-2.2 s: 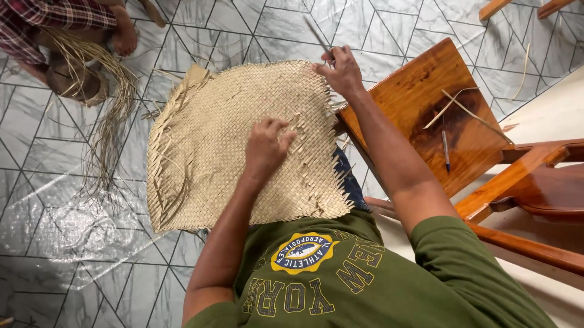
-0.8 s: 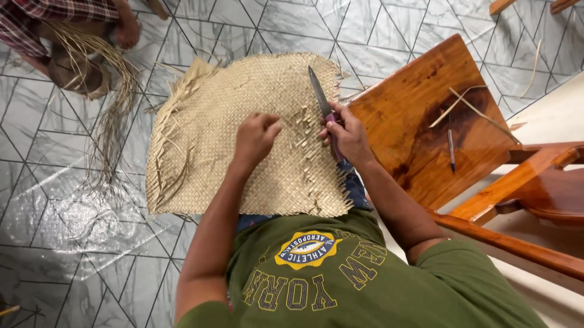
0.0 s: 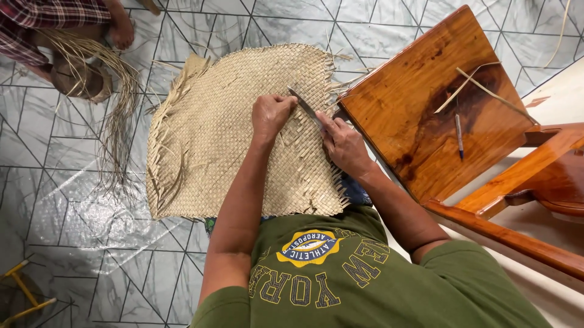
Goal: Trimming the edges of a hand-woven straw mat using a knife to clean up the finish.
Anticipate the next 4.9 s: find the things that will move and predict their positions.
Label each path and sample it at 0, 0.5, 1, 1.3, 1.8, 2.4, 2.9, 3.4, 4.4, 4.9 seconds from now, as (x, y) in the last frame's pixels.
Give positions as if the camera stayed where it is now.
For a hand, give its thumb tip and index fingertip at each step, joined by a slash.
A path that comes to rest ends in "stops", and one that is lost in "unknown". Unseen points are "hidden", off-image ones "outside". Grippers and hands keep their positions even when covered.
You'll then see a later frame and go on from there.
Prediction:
left hand: (296, 104)/(292, 108) (292, 111)/(293, 111) (296, 112)/(291, 112) (298, 115)/(293, 113) (298, 115)/(295, 114) (301, 112)/(296, 111) (295, 112)/(292, 111) (291, 115)/(289, 118) (293, 113)/(289, 111) (292, 110)/(292, 109)

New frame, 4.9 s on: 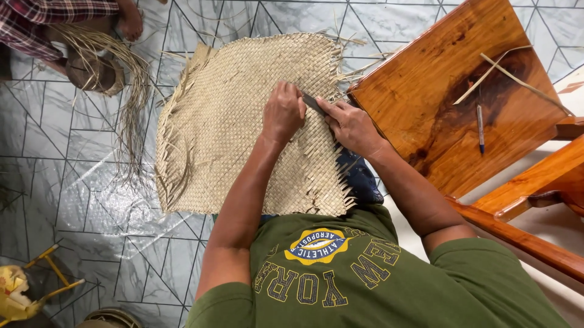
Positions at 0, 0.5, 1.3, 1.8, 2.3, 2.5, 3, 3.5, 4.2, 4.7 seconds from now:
knife with purple handle: (318, 108) (321, 110) (339, 129) (361, 115) (332, 113) (335, 106) (331, 113) (326, 122) stops
left hand: (298, 99)/(298, 99) (298, 101)/(298, 100) (303, 87)/(300, 87) (287, 96)/(280, 102) (295, 113)/(293, 112) (299, 114)/(297, 112) (299, 107)/(302, 106) (301, 118)/(297, 121) (300, 119)/(298, 123) (305, 111)/(302, 114)
right hand: (326, 118)/(315, 97) (332, 119)/(318, 101) (348, 131)/(335, 118) (371, 131)/(364, 120) (338, 130)/(334, 105) (335, 124)/(336, 99) (331, 129)/(332, 102) (333, 144)/(327, 117) (336, 147)/(326, 124) (339, 144)/(329, 122)

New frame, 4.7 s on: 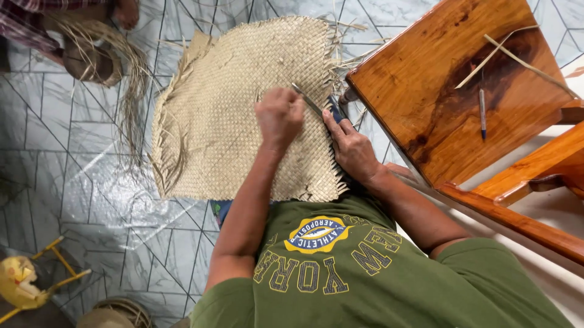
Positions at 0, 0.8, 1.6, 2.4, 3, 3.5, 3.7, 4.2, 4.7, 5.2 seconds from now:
knife with purple handle: (320, 111) (320, 107) (319, 108) (317, 108) (314, 107) (316, 111) (317, 109) (306, 112) stops
left hand: (298, 100)/(295, 104) (290, 100)/(287, 102) (295, 103)/(289, 104) (290, 99)/(291, 102) (289, 98)/(289, 103) (281, 112)/(275, 110) (289, 100)/(285, 109) (282, 107)/(283, 110) (284, 101)/(281, 100) (279, 105)/(276, 106)
right hand: (333, 133)/(322, 111) (329, 129)/(321, 104) (329, 132)/(321, 106) (328, 131)/(318, 104) (328, 131)/(315, 103) (326, 130)/(317, 106) (326, 129)/(318, 104) (320, 132)/(308, 107) (323, 131)/(306, 106) (330, 133)/(310, 109)

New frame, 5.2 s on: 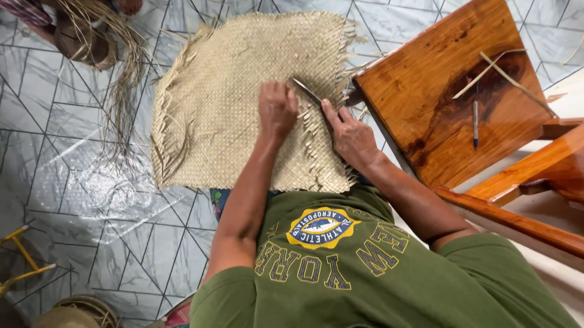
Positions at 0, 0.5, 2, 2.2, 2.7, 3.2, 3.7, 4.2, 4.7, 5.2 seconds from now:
woven straw mat: (253, 105) (251, 104) (281, 101) (281, 104) (279, 111) (264, 111) (258, 113) (260, 110) (261, 111) (258, 97)
knife with purple handle: (319, 101) (349, 80) (382, 78) (383, 79) (385, 77) (370, 69) (371, 73) (375, 59) (374, 57) (368, 36)
left hand: (291, 96)/(287, 97) (307, 105)/(294, 98) (216, 165)/(221, 169) (233, 185)/(248, 194) (251, 172)/(251, 171) (220, 166)/(213, 183) (332, 98)/(318, 59) (290, 103)/(269, 81) (339, 109)/(331, 71) (317, 111)/(308, 107)
right hand: (339, 126)/(324, 100) (336, 98)/(347, 78) (361, 95)/(365, 90) (362, 96)/(367, 92) (366, 90)/(364, 86) (342, 85)/(361, 75) (345, 90)/(365, 81) (350, 80)/(362, 69) (349, 79)/(362, 69) (345, 55)/(360, 40)

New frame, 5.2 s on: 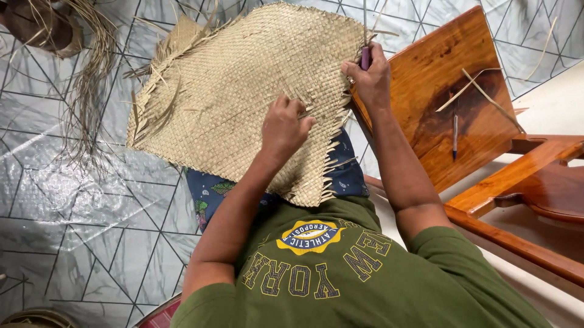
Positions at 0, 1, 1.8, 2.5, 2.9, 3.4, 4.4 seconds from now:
knife with purple handle: (366, 47) (347, 116) (347, 119) (336, 123) (323, 126) (320, 125) (316, 121)
left hand: (311, 117)/(302, 113) (307, 94)/(304, 97) (289, 82)/(287, 82) (299, 120)/(291, 112) (300, 111)/(295, 114) (297, 114)/(295, 114) (296, 115)/(294, 116)
right hand: (342, 64)/(358, 51) (347, 131)/(352, 105) (352, 134)/(350, 110) (339, 138)/(339, 113) (330, 149)/(324, 120) (326, 150)/(322, 122) (326, 147)/(320, 119)

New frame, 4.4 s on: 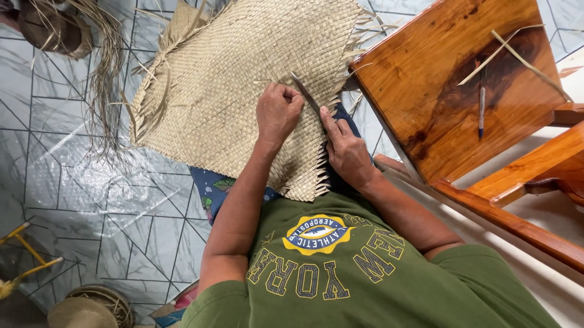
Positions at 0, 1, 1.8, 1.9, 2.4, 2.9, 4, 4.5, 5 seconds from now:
woven straw mat: (248, 93) (249, 88) (245, 87) (245, 85) (247, 85) (248, 86) (249, 87) (259, 81) (256, 80)
knife with purple handle: (318, 108) (329, 107) (340, 112) (333, 116) (337, 114) (324, 111) (322, 109) (331, 109) (325, 114)
right hand: (330, 135)/(320, 107) (336, 132)/(330, 103) (334, 134)/(340, 122) (320, 141)/(334, 127) (344, 129)/(341, 104) (332, 136)/(325, 107) (331, 135)/(324, 109) (337, 132)/(333, 105) (335, 142)/(328, 113)

